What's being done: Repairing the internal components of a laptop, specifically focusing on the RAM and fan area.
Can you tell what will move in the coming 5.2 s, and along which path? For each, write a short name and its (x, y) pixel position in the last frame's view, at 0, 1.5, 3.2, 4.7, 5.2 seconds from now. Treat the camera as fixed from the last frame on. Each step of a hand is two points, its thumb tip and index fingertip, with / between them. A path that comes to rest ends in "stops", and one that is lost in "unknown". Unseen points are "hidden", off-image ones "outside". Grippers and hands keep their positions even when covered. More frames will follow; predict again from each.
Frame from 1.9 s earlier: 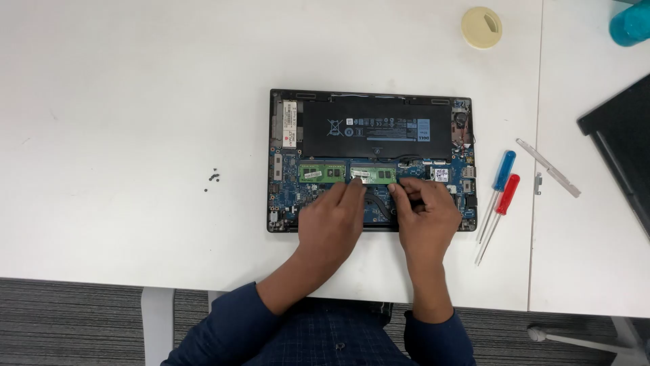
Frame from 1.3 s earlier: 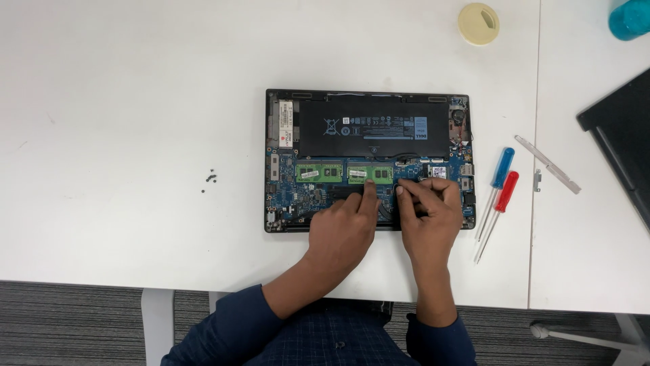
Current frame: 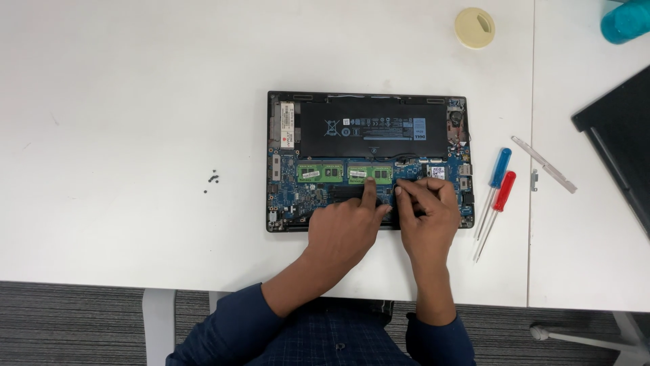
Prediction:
left hand: (388, 210)/(369, 182) (374, 233)/(360, 181) (416, 240)/(411, 168) (348, 252)/(337, 200) (318, 230)/(301, 190)
right hand: (399, 190)/(401, 180) (378, 219)/(376, 181) outside unknown

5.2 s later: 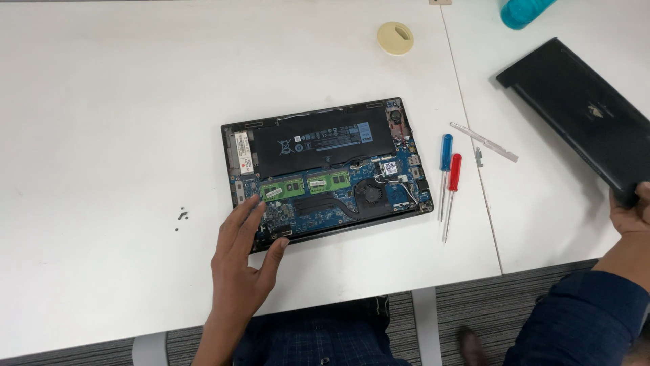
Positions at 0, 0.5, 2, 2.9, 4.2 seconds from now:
black laptop bottom cover: hidden (575, 97) (332, 110) (390, 76) (392, 81)
left hand: (286, 238)/(263, 206) (283, 214)/(259, 181) (169, 169)/(186, 159) (170, 242)/(181, 219) (175, 246)/(177, 242)

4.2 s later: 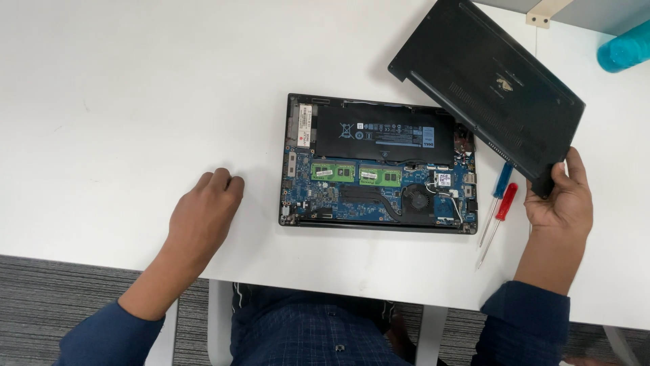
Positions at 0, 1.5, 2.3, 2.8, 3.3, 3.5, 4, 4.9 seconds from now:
black laptop bottom cover: (493, 89) (488, 92) (489, 90) (443, 101) (404, 141) (391, 160) (387, 182) (388, 188)
left hand: (223, 197)/(226, 194) (133, 33)/(138, 30) (141, 25)/(147, 10) (275, 91)/(283, 88) (299, 180)/(294, 150) (292, 204)/(287, 176) (296, 226)/(285, 199) (297, 232)/(287, 207)
right hand: (559, 165)/(564, 149) (553, 164)/(556, 150) (553, 166)/(557, 150) (536, 169)/(539, 144) (507, 184)/(510, 158) (490, 197)/(497, 170) (485, 213)/(491, 188) (484, 217)/(491, 193)

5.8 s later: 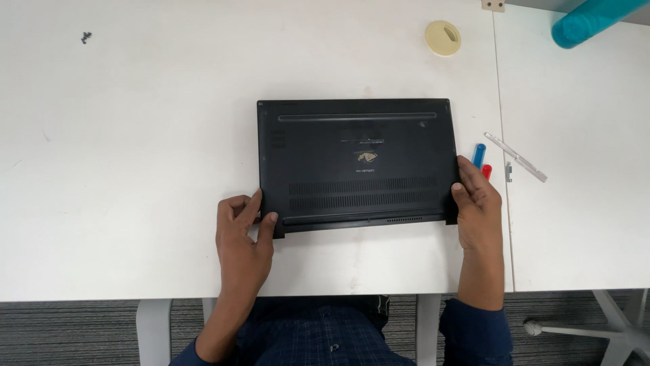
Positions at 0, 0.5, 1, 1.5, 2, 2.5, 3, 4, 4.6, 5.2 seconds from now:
black laptop bottom cover: (357, 164) (375, 147) (375, 146) (433, 116) (505, 110) (501, 112) (497, 117) (480, 123) stops
open laptop with exposed internals: (348, 164) (348, 164) (348, 164) (348, 164) (348, 164) (348, 164) (350, 165) (338, 184) stops
left hand: (274, 215)/(261, 192) (279, 204)/(267, 171) (278, 205)/(269, 170) (297, 209)/(270, 166) (307, 227)/(282, 179) (331, 243)/(331, 170) (345, 247)/(332, 167) (326, 263)/(332, 203) (334, 263)/(339, 219) (356, 268)/(352, 223)
right hand: (455, 184)/(460, 159) (487, 179)/(484, 152) (488, 180)/(486, 153) (521, 180)/(516, 157) (558, 202)/(559, 183) (546, 198)/(546, 179) (553, 196)/(563, 197) (473, 208)/(486, 199) (376, 239)/(366, 224) (396, 242)/(388, 226)

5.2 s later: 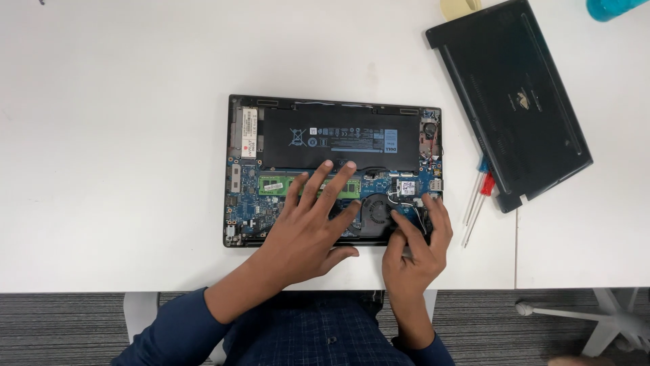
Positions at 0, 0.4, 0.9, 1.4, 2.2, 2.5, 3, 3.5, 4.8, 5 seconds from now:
blue-handled screwdriver: (478, 178) (478, 178) (478, 178) (478, 178) (478, 178) (478, 178) (478, 178) (478, 178) (487, 183) (477, 209)
left hand: (357, 258)/(355, 210) (360, 240)/(353, 209) (353, 206)/(344, 212) (356, 212)/(351, 210) (377, 218)/(372, 198) (381, 245)/(375, 193) (380, 239)/(382, 196) (378, 237)/(391, 190) (353, 249)/(354, 208) (354, 244)/(354, 205)
right hand: (402, 230)/(394, 213) (403, 229)/(396, 210) (404, 228)/(397, 209) (403, 228)/(396, 210) (419, 220)/(424, 208) (419, 218)/(419, 210) (413, 215)/(418, 204) (414, 220)/(393, 205) (470, 206)/(478, 219) (473, 232)/(468, 239)

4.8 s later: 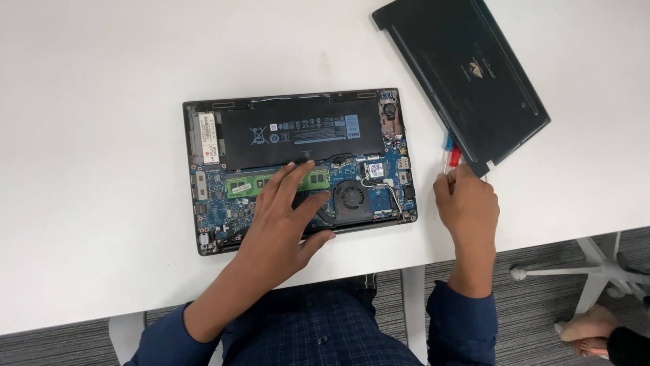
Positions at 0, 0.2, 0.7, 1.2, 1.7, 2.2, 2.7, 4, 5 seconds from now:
blue-handled screwdriver: (448, 155) (442, 181) (449, 213) (441, 195) (424, 183) (415, 181) (414, 181) (389, 179) hidden
left hand: (331, 239)/(325, 199) (331, 234)/(325, 196) (368, 224)/(369, 205) (376, 214)/(375, 208) (365, 216)/(359, 189) (365, 217)/(361, 182) (365, 215)/(359, 180) (387, 185)/(393, 166) (380, 198)/(387, 192)
right hand: (440, 179)/(450, 191) (446, 204)/(443, 212) (393, 215)/(395, 211) (410, 194)/(431, 164) (429, 183)/(485, 173) (417, 183)/(464, 170) (416, 182)/(462, 169) (391, 180)/(403, 170) (371, 200)/(372, 183)

